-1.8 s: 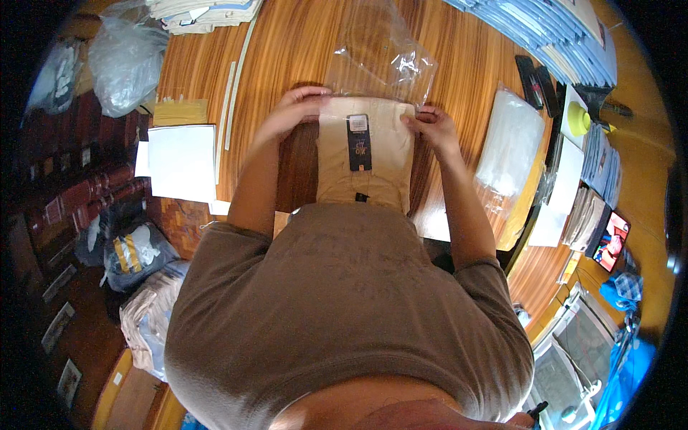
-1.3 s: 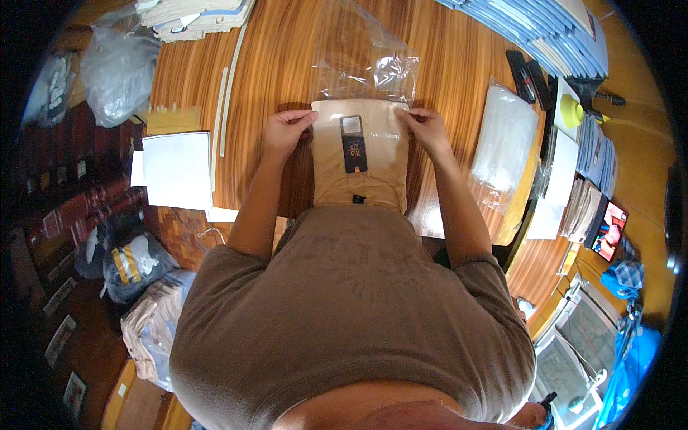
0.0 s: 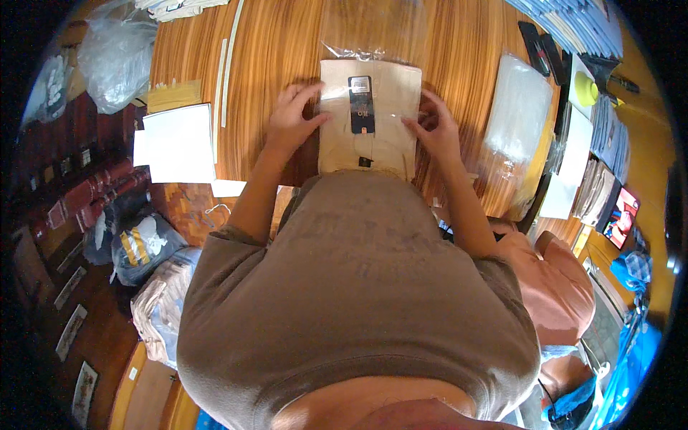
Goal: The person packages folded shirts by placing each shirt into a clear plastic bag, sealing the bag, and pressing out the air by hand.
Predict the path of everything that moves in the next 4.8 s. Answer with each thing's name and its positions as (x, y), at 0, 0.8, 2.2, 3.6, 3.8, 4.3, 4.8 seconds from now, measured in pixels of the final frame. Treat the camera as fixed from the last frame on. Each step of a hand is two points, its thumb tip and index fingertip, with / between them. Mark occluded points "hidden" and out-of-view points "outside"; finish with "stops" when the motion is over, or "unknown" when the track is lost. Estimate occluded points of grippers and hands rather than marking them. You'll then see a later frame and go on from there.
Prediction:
folded beige shirt: (368, 118) (351, 86) (360, 99) (359, 63) (358, 62) (364, 66) (368, 70)
clear plastic bag: (370, 75) (351, 86) (365, 99) (366, 81) (365, 81) (368, 85) (369, 88)
left hand: (325, 114)/(321, 93) (372, 158)/(371, 148) (269, 38)/(278, 4) (401, 133)/(429, 123) (403, 124)/(429, 114) (396, 134)/(426, 125) (403, 136)/(428, 128)
right hand: (410, 122)/(420, 106) (412, 147)/(409, 147) (409, 103)/(410, 104) (428, 164)/(426, 153) (410, 156)/(409, 146) (399, 173)/(397, 157) (384, 188)/(384, 179)

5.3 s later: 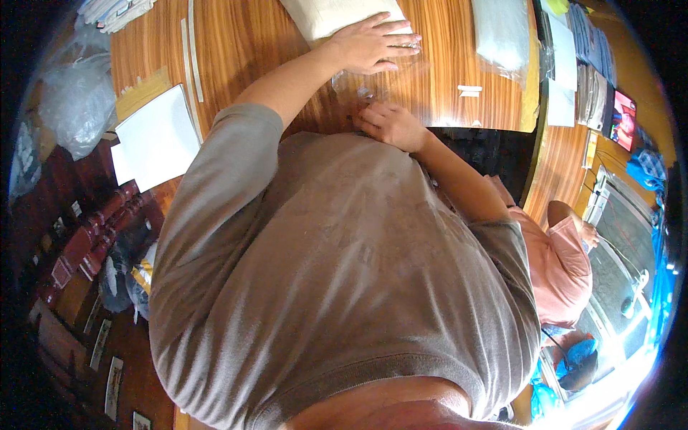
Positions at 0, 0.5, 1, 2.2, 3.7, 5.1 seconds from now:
folded beige shirt: (342, 13) (346, 16) (347, 28) (336, 17) (368, 35) (365, 35)
clear plastic bag: (348, 27) (351, 29) (353, 38) (336, 17) (368, 34) (365, 35)
left hand: (393, 66)/(415, 50) (392, 65)/(415, 50) (352, 134)/(359, 95) (302, 32)/(294, 32) (371, 40)/(365, 10) (364, 26)/outside
right hand: (371, 132)/(359, 119) (375, 131)/(363, 119) (424, 85)/(421, 75) (389, 11)/(394, 21) (356, 36)/(372, 4) outside

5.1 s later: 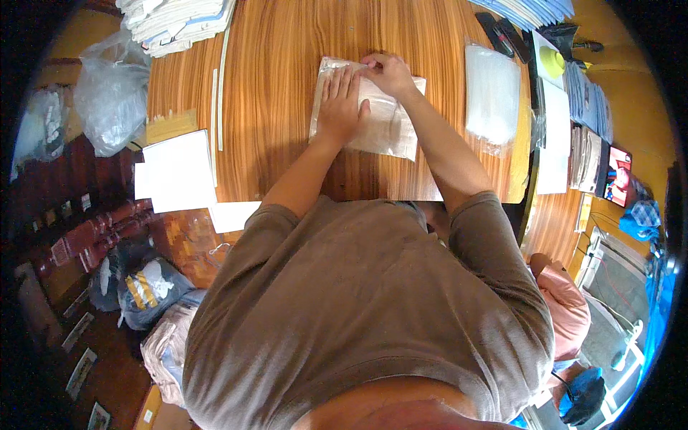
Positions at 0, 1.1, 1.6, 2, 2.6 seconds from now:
folded beige shirt: (369, 109) (354, 119) (354, 119) (349, 115) outside
clear plastic bag: (369, 109) (354, 119) (354, 119) (349, 115) outside
left hand: (368, 101)/(357, 72) (317, 110)/(319, 102) (344, 115)/(339, 92) (331, 137)/(307, 118) (420, 57)/(403, 21)
right hand: (360, 70)/(365, 65) (386, 167)/(381, 151) (350, 111)/(351, 85) (378, 122)/(387, 102) (546, 31)/(550, 22)

